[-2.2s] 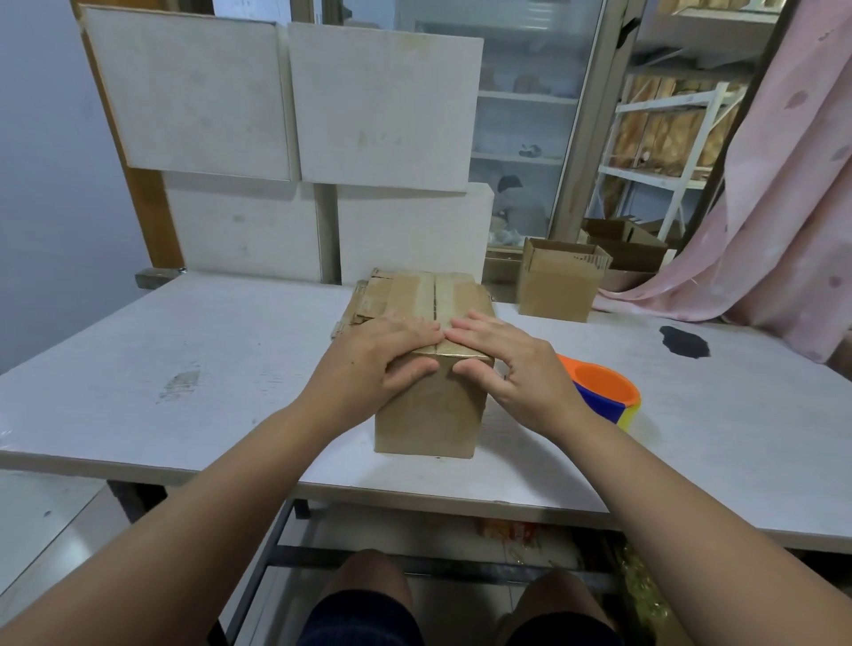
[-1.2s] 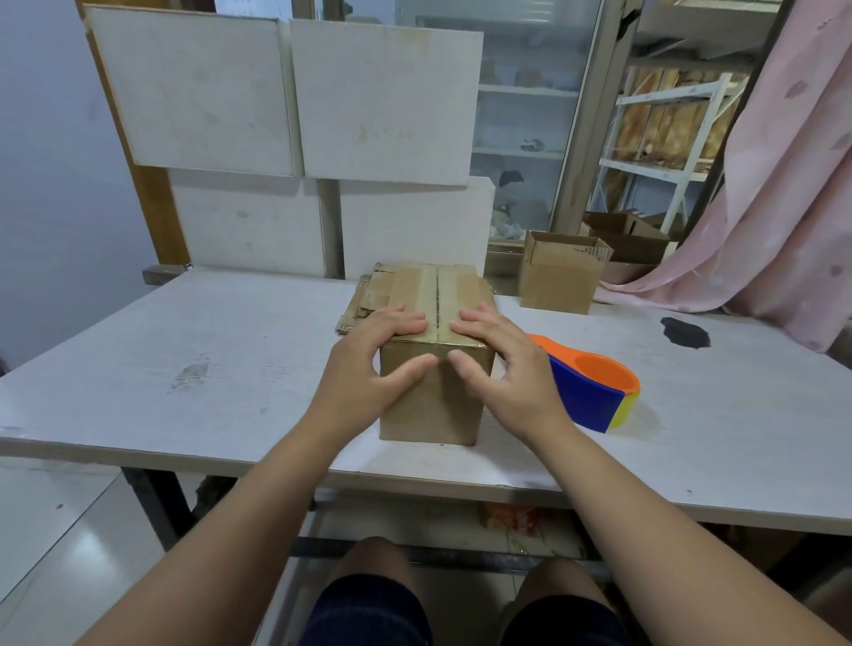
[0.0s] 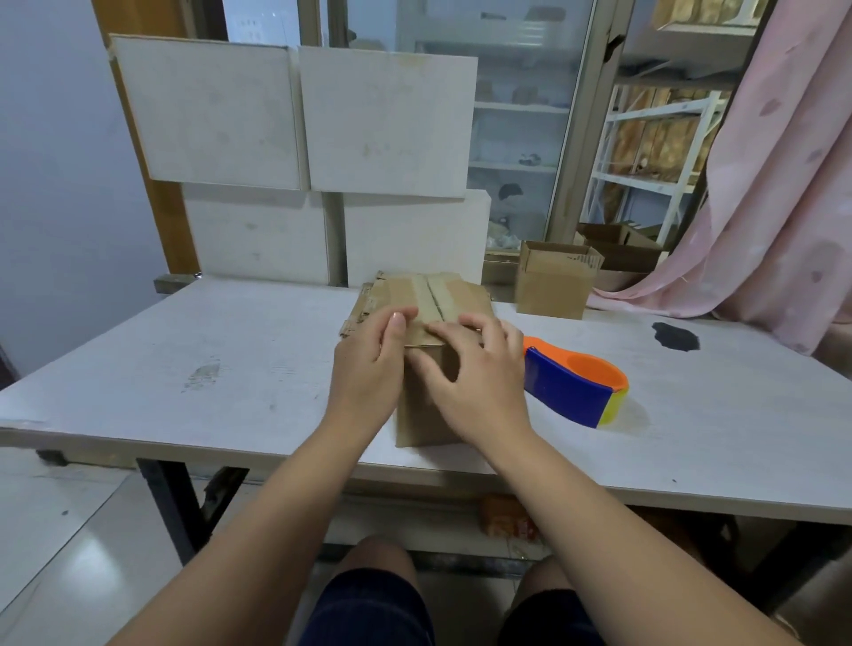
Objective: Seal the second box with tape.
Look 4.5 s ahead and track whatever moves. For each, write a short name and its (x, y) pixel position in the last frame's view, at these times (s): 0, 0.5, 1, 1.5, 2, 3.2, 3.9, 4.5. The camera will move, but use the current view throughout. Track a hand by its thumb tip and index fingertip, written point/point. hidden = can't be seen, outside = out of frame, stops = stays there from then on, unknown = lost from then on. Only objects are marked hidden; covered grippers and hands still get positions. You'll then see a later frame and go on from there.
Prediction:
larger brown cardboard box: (433, 357) (411, 368) (415, 377) (442, 363) (449, 356) stops
blue and orange tape dispenser: (572, 382) (572, 382) (572, 382) (568, 382) (568, 375) (608, 288) (569, 314) (556, 315)
left hand: (392, 314)/(420, 308) (353, 301)/(368, 297) (398, 366)/(407, 343) (458, 357)/(440, 324) (470, 359)/(444, 323) (527, 162)/(520, 206) (415, 301)/(404, 309) (389, 312)/(369, 302)
right hand: (411, 345)/(423, 325) (508, 342)/(477, 319) (523, 321)/(511, 281) (545, 343)/(570, 345) (536, 372)/(555, 353) (560, 316)/(571, 235) (564, 348)/(551, 266) (578, 325)/(552, 260)

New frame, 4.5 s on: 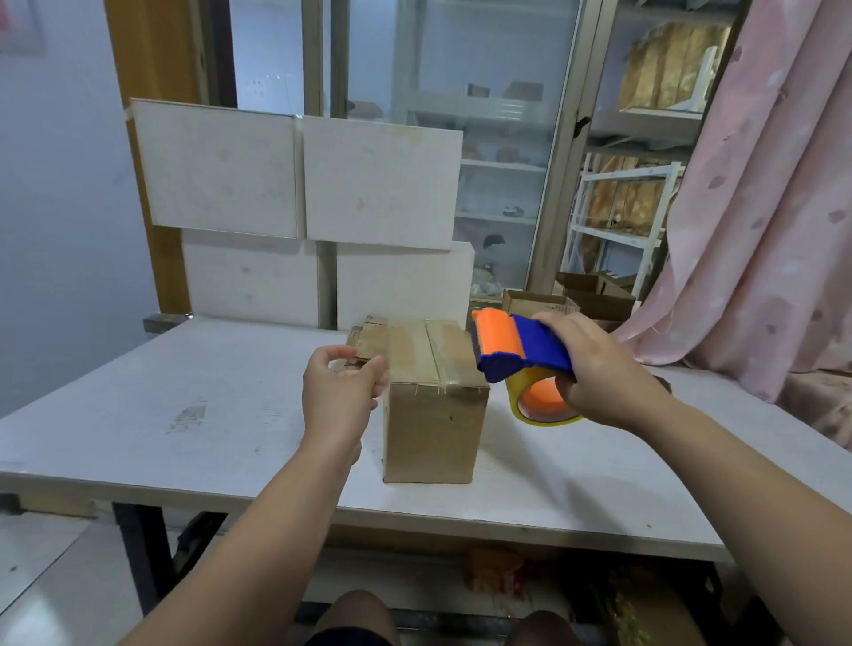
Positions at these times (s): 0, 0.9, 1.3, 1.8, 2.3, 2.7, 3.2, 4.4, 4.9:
larger brown cardboard box: (434, 402) (434, 402) (434, 402) (418, 397) stops
blue and orange tape dispenser: (530, 365) (513, 395) (502, 396) (498, 393) (526, 376) (543, 392) (558, 402) (555, 380) (561, 460)
left hand: (377, 358)/(358, 348) (384, 370)/(375, 356) (369, 391)/(381, 369) (440, 416)/(433, 375) (423, 392)/(429, 378) (422, 392)/(428, 374) (427, 385)/(430, 375) (468, 410)/(462, 381) (487, 440)/(475, 415)
right hand: (553, 373)/(528, 313) (532, 417)/(516, 365) (506, 413)/(502, 363) (497, 405)/(498, 360) (509, 377)/(517, 302) (524, 384)/(532, 324) (539, 387)/(543, 333) (508, 374)/(482, 354) (533, 438)/(537, 448)

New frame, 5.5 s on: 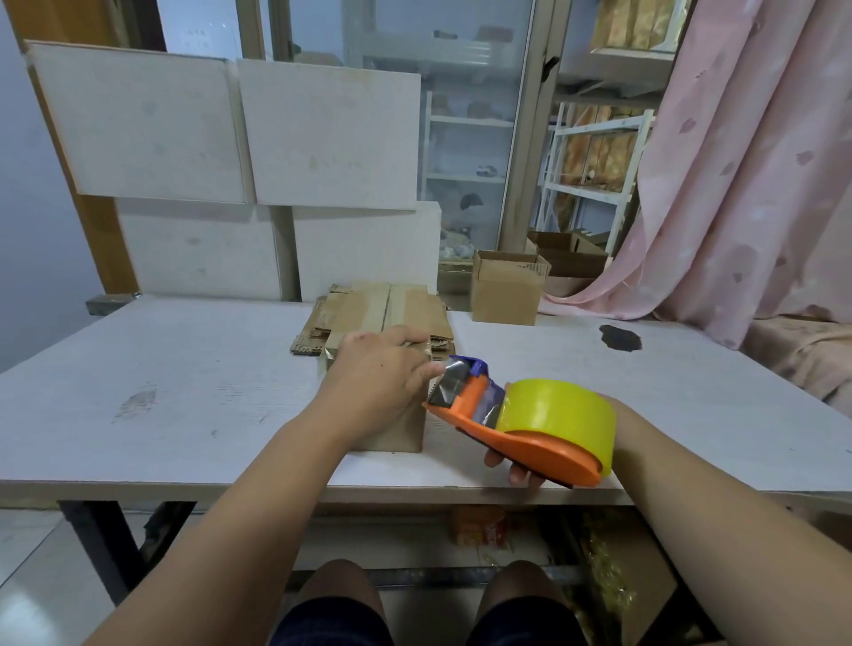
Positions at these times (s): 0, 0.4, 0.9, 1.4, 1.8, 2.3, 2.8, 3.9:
blue and orange tape dispenser: (526, 424) (533, 409) (517, 402) (510, 404) stops
left hand: (441, 355)/(434, 370) (429, 369)/(411, 380) (416, 367)/(438, 340) (411, 358)/(449, 327) (401, 347)/(431, 310) (322, 335)/(352, 333) (331, 363)/(349, 341) (368, 336)/(367, 348)
right hand: (487, 415)/(478, 476) (493, 405)/(489, 433) (501, 373)/(524, 399) (472, 336)/(454, 317) (454, 383)/(434, 349) (448, 355)/(412, 341) (441, 363)/(413, 339) (416, 328)/(398, 328)

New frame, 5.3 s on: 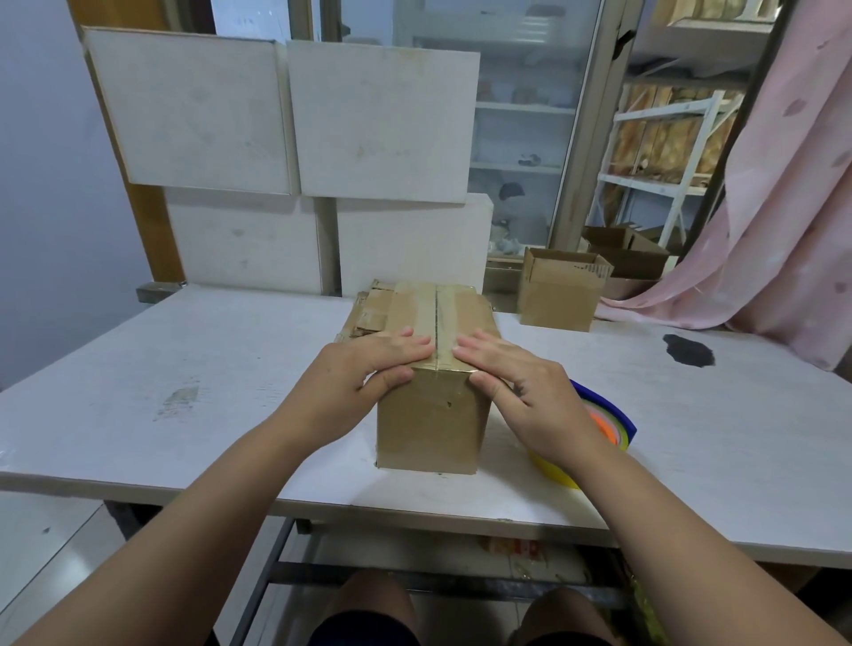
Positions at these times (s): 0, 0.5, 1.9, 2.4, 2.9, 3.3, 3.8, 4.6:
larger brown cardboard box: (433, 380) (433, 381) (372, 300) (397, 383) (410, 393) (411, 397) (412, 388) (413, 349)
left hand: (420, 368)/(433, 330) (405, 364)/(425, 343) (378, 365)/(316, 322) (288, 367)/(280, 378) (317, 334)/(324, 321) (362, 373)/(370, 345) (363, 398)/(379, 343) (312, 310)/(338, 308)
right hand: (471, 372)/(450, 342) (469, 369)/(454, 340) (448, 384)/(528, 302) (456, 412)/(518, 293) (471, 372)/(495, 314) (458, 401)/(469, 348) (500, 411)/(449, 348) (482, 356)/(483, 338)

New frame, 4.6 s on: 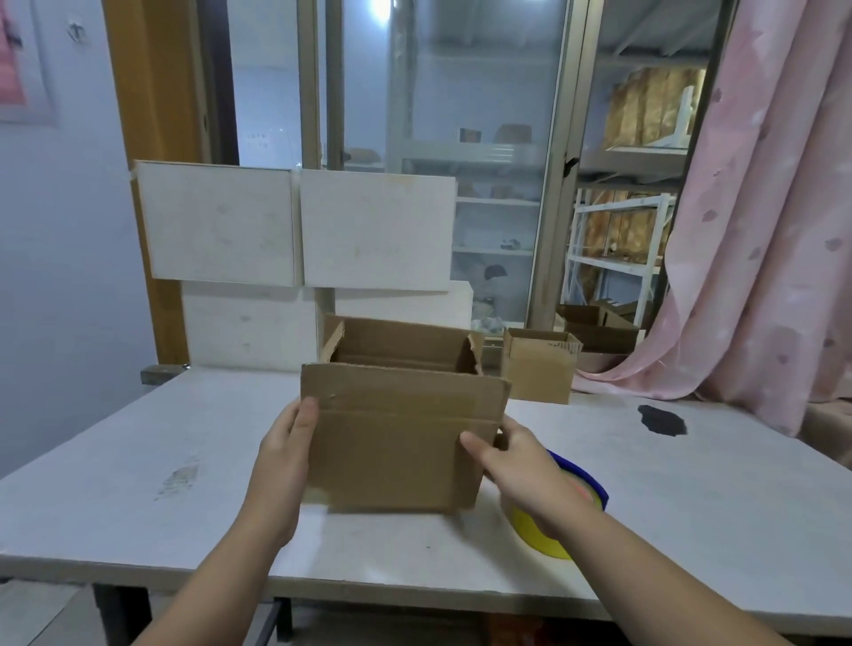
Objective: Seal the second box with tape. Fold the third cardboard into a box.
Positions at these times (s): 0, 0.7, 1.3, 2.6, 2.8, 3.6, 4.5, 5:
larger brown cardboard box: (401, 424) (555, 325) (565, 373) stops
smaller folding cardboard box: hidden (404, 391) (404, 391) (416, 368) (415, 361) (397, 424) (407, 437) (402, 412)
left hand: (316, 390)/(336, 388) (503, 337)/(488, 320) (519, 376)/(507, 362) (374, 378)/(361, 361) (369, 389)/(367, 373) (360, 356)/(370, 341) (356, 388)/(340, 345) (338, 362)/(344, 351)
right hand: (462, 428)/(463, 412) (596, 334)/(621, 320) (596, 378)/(622, 367) (455, 365)/(460, 379) (463, 357)/(480, 351) (425, 371)/(446, 324) (447, 380)/(463, 349) (435, 367)/(427, 379)

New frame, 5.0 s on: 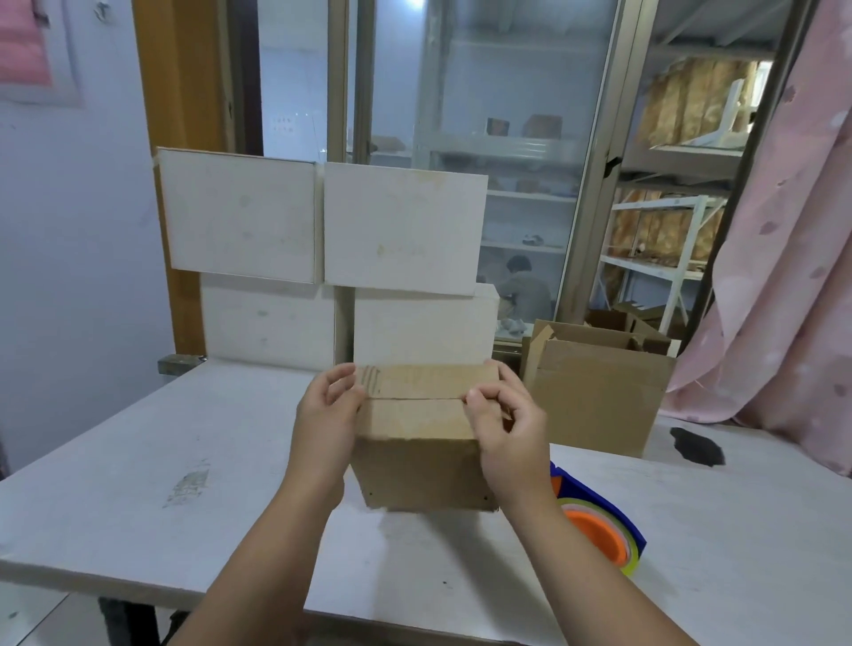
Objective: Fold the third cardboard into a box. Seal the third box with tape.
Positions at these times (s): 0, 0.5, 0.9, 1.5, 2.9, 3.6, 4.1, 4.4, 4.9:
blue and orange tape dispenser: (595, 522) (595, 522) (595, 522) (595, 522) (595, 522) (575, 497) (511, 380) (471, 387) (469, 390)
smaller folding cardboard box: (423, 434) (442, 408) (424, 450) (438, 472) (450, 487) stops
left hand: (357, 378)/(364, 366) (369, 400)/(378, 407) (359, 444)/(373, 443) (378, 421)/(408, 416) (457, 463)/(447, 460) (459, 459)/(450, 463) (447, 431)/(448, 442) (467, 372)/(460, 372) (407, 394)/(412, 386)
right hand: (463, 392)/(453, 403) (403, 461)/(398, 445) (442, 436)/(496, 380) (495, 487)/(458, 424) (492, 439)/(475, 428) (577, 520)/(570, 520) (516, 397)/(512, 389) (483, 405)/(484, 353) (470, 401)/(479, 353)

